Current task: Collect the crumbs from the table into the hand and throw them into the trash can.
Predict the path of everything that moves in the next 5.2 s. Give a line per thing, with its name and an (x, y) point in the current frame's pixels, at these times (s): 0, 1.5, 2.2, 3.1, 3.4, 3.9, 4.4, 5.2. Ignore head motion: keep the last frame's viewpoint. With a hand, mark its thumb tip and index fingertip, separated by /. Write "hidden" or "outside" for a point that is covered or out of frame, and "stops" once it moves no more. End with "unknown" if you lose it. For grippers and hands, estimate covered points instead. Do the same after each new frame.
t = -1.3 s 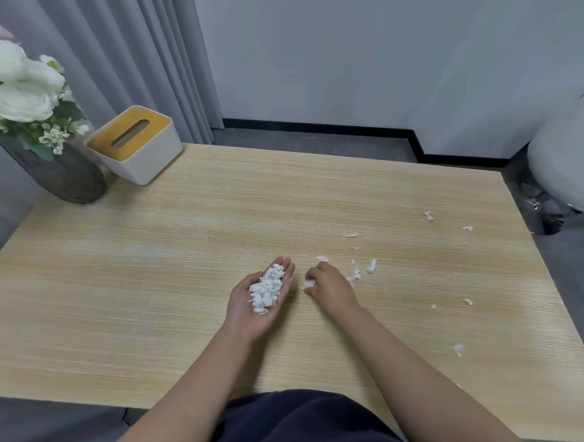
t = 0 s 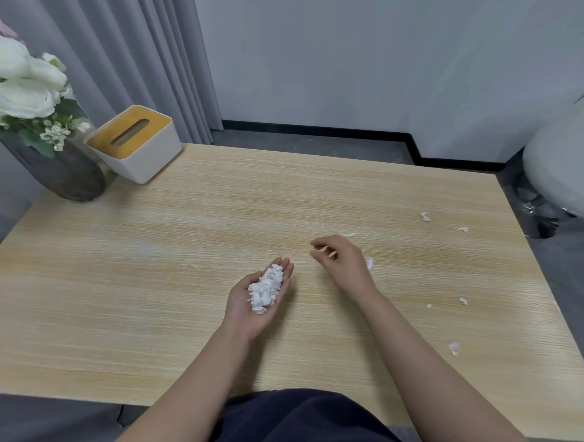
pile of white paper crumbs: (266, 289) (275, 287) (310, 270) (307, 268) (312, 269) (313, 270) (312, 269) (343, 269)
left hand: (277, 281)/(286, 264) (279, 274)/(294, 265) (314, 259)/(328, 249) (315, 259)/(324, 247) (312, 259)/(330, 248) (324, 260)/(328, 248) (310, 259)/(327, 245) (342, 253)/(360, 246)
right hand: (312, 251)/(309, 243) (295, 262)/(292, 260) (372, 229)/(368, 229) (368, 231)/(365, 238) (352, 235)/(350, 238) (355, 233)/(350, 235) (339, 225)/(334, 226) (359, 239)/(348, 240)

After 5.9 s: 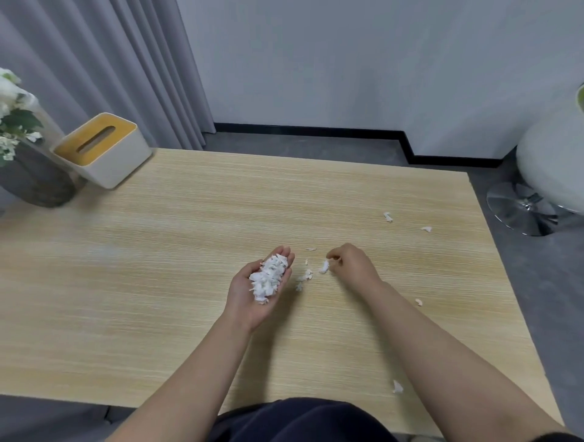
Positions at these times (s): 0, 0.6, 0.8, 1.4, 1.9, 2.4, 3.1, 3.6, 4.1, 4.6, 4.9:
pile of white paper crumbs: (268, 278) (265, 284) (273, 282) (274, 289) (271, 280) (251, 286) (246, 288) (260, 290) (275, 290) (259, 293) (251, 298)
white paper scrap: (325, 266) (310, 247) (286, 245) hidden hidden hidden hidden hidden hidden hidden hidden
left hand: (276, 267)/(290, 249) (264, 271)/(284, 257) (274, 269)/(292, 256) (275, 267)/(287, 269) (266, 269)/(288, 258) (257, 271)/(270, 263) (251, 274)/(263, 265) (258, 271)/(277, 269) (269, 277)/(291, 268) (266, 282)/(279, 268) (256, 289)/(271, 272)
right hand: (332, 264)/(328, 257) (312, 249)/(312, 250) (288, 248)/(289, 248) (270, 267)/(265, 264) (312, 240)/(310, 239) (303, 263)/(310, 245) (312, 251)/(307, 253) (267, 268)/(264, 268) (290, 262)/(287, 261) (317, 271)/(315, 264) (309, 262)/(317, 250)

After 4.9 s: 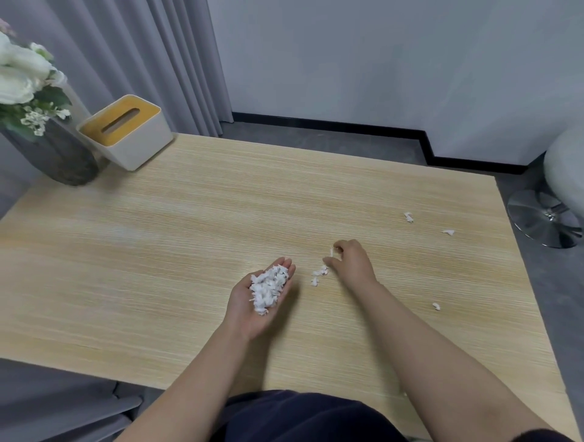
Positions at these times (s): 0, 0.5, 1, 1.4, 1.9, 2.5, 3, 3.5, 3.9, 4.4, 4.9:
pile of white paper crumbs: (268, 288) (265, 292) (273, 293) (271, 294) (270, 297) (264, 296) (281, 286) (296, 285) (316, 263) (336, 241) (376, 238)
left hand: (276, 280)/(289, 264) (272, 273)/(286, 267) (263, 282)/(290, 274) (278, 281)/(292, 273) (275, 285)/(289, 274) (262, 280)/(283, 275) (288, 268)/(291, 270) (312, 259)/(313, 255) (315, 249)/(336, 247) (337, 232)/(359, 222) (389, 229)/(393, 218)
right hand: (325, 257)/(334, 246) (341, 253)/(333, 257) (348, 264)/(344, 265) (341, 263)/(335, 261) (308, 282)/(319, 263) (313, 272)/(309, 273) (281, 266)/(273, 265) (300, 277)/(289, 277) (339, 246)/(326, 236) (403, 234)/(394, 226) (462, 232)/(461, 224)

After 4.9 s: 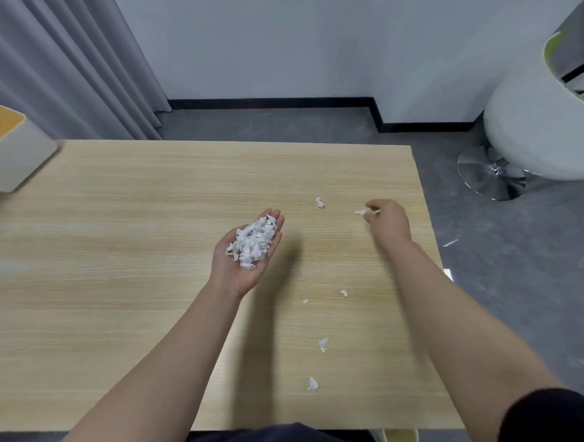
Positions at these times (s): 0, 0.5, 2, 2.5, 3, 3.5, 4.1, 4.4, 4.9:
pile of white paper crumbs: (253, 241) (281, 255) (250, 312) (248, 347) (214, 413) (218, 402) (240, 364) (236, 361) (230, 364)
white paper scrap: (320, 202) (320, 202) (297, 243) (258, 320) hidden hidden hidden hidden hidden
left hand: (259, 231)/(276, 214) (290, 243)/(300, 226) (256, 304)/(269, 271) (243, 330)/(269, 317) (241, 390)/(237, 391) (232, 362)/(228, 389) (238, 345)/(268, 342) (232, 345)/(263, 337) (236, 346)/(260, 332)
right hand: (367, 213)/(368, 204) (364, 214)/(362, 216) (300, 247)/(297, 247) (260, 329)/(257, 322) (231, 387)/(228, 380) (229, 388)/(226, 376) (316, 320)/(313, 310) (346, 295)/(347, 284) (324, 292)/(322, 292)

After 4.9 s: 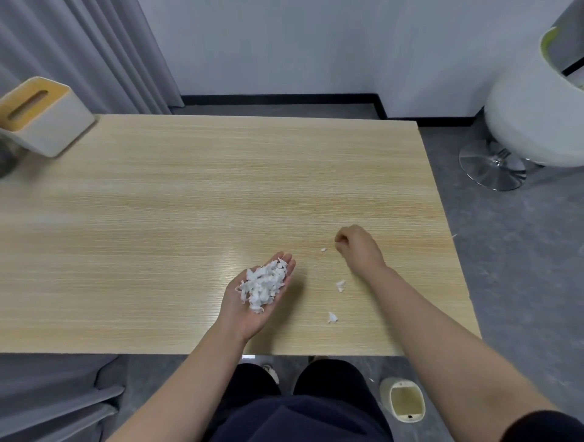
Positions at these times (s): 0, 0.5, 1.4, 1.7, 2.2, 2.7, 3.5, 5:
pile of white paper crumbs: (263, 284) (255, 289) (245, 302) (263, 292) (257, 298) (251, 308) (257, 302) (309, 294)
white paper scrap: (332, 317) (332, 317) (332, 317) (332, 317) (332, 317) (332, 317) (267, 287) hidden
left hand: (269, 267)/(287, 261) (262, 281)/(280, 261) (271, 276)/(283, 269) (259, 280)/(283, 272) (260, 280)/(282, 275) (259, 300)/(280, 278) (258, 285)/(281, 280) (325, 284)/(342, 270)
right hand: (340, 241)/(338, 242) (325, 249)/(320, 251) (253, 303)/(248, 297) (300, 263)/(296, 261) (340, 287)/(339, 280) (336, 307)/(332, 310) (271, 292)/(268, 290) (383, 286)/(386, 262)

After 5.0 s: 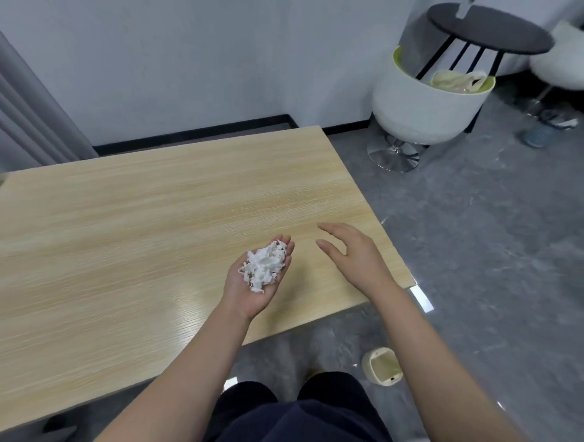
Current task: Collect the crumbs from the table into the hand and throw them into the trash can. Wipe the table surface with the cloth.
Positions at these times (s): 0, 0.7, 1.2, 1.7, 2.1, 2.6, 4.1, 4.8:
pile of white paper crumbs: (264, 265) (406, 252) (478, 277) (451, 337) (416, 353) (394, 355) hidden (385, 375)
left hand: (273, 250)/(286, 241) (414, 239)/(431, 236) (482, 268)/(513, 277) (460, 331)/(480, 342) (421, 348)/(437, 357) (397, 350)/(408, 357) (418, 386)/(422, 389) outside
right hand: (318, 239)/(316, 223) (474, 264)/(476, 248) (522, 312)/(529, 304) (477, 367)/(486, 363) (435, 379)/(441, 376) (408, 375)/(409, 370) (416, 414)/(419, 410) outside

